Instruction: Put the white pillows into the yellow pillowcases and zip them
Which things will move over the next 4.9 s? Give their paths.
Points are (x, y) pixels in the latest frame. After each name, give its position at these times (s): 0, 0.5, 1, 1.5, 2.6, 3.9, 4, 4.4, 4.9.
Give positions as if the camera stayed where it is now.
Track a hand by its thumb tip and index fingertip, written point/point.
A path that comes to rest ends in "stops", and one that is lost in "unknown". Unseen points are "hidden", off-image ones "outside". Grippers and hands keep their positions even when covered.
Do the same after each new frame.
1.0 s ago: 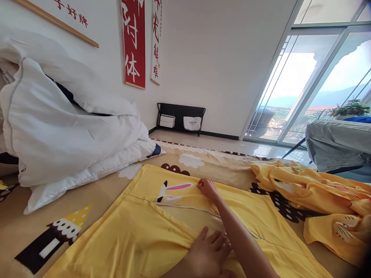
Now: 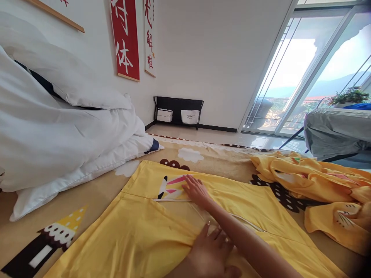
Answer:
yellow pillowcase with rabbit and carrot print: (188, 232) (193, 228) (198, 227) (198, 226) (200, 234) (213, 251) (211, 250) (214, 254) (214, 256)
left hand: (246, 274)/(238, 240) (238, 255)/(233, 234) (183, 178)/(182, 171) (184, 176)/(187, 168) (177, 191)/(176, 182) outside outside outside outside
right hand: (185, 183)/(185, 176) (214, 189)/(213, 181) (209, 183)/(207, 176) (217, 181)/(214, 174) (231, 204)/(231, 194) outside outside outside outside

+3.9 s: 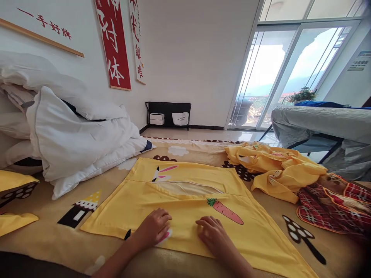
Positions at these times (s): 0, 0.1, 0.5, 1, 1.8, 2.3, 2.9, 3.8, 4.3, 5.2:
left hand: (165, 228)/(170, 224) (170, 233)/(174, 228) (170, 231)/(172, 233) (172, 238)/(173, 240) (129, 214)/(128, 201) (142, 210)/(141, 198) (159, 205)/(162, 194) (178, 216)/(180, 203) (134, 218)/(134, 204) (175, 172)/(177, 166)
right hand: (201, 234)/(196, 228) (198, 235)/(193, 230) (199, 233)/(199, 239) (197, 237)/(195, 236) (202, 242)/(207, 249) (199, 238)/(196, 234) (193, 213)/(190, 216) (184, 220)/(183, 206) unknown

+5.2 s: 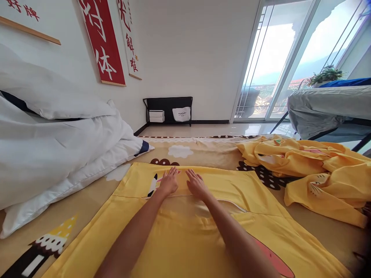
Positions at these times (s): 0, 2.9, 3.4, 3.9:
yellow pillowcase with rabbit and carrot print: (188, 228) (176, 209) stops
white pillow with navy corner: (52, 89) (50, 93) (34, 74) (6, 86)
left hand: (177, 181)/(179, 172) (52, 115)/(47, 106) (44, 86)/(52, 79) (41, 116)/(49, 108)

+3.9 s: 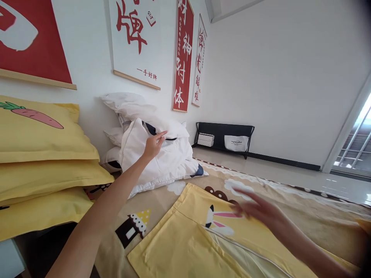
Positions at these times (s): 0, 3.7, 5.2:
left hand: (165, 138)/(167, 133) (298, 267)/(287, 228) (295, 222)/(268, 205)

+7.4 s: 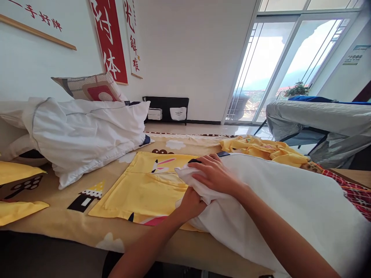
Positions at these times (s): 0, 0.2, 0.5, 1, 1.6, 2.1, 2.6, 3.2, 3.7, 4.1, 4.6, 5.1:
white pillow with navy corner: (278, 208) (280, 210) (277, 211) (267, 206) (277, 209) (279, 208) (277, 210) (274, 208) stops
left hand: (213, 199)/(212, 188) (203, 221)/(200, 188) (193, 207)/(193, 195) (179, 213)/(179, 209) (193, 195)/(197, 195) (193, 186)/(195, 187) (193, 195)/(196, 197) (193, 204)/(197, 198) (195, 175)/(194, 176) (195, 173)/(193, 176) (194, 172)/(191, 177) (199, 182)/(196, 188)
right hand: (194, 174)/(188, 166) (200, 177)/(192, 168) (199, 180)/(189, 174) (191, 182)/(184, 181) (202, 181)/(194, 173) (190, 205)/(194, 176) (198, 198)/(197, 178) (199, 206)/(198, 198) (199, 208)/(199, 201) (202, 210)/(203, 203) (204, 212)/(206, 205) (207, 212)/(208, 206)

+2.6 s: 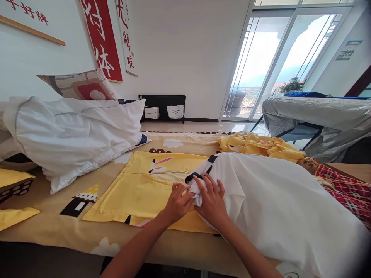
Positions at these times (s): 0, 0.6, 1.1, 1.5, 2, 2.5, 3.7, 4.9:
white pillow with navy corner: (277, 208) (273, 207) (272, 207) (273, 206) (274, 208) (274, 208) (270, 205) (276, 209)
left hand: (191, 196)/(194, 197) (192, 205)/(195, 198) (193, 175)/(192, 176) (193, 172)/(191, 176) (192, 172)/(188, 177) (197, 182)/(194, 188) (196, 205)/(194, 190) (194, 204)/(200, 200)
right hand: (197, 198)/(195, 178) (197, 206)/(197, 198) (197, 209)/(198, 201) (201, 210)/(201, 204) (202, 213)/(205, 205) (205, 213)/(206, 206) (204, 211)/(207, 204) (198, 210)/(201, 189)

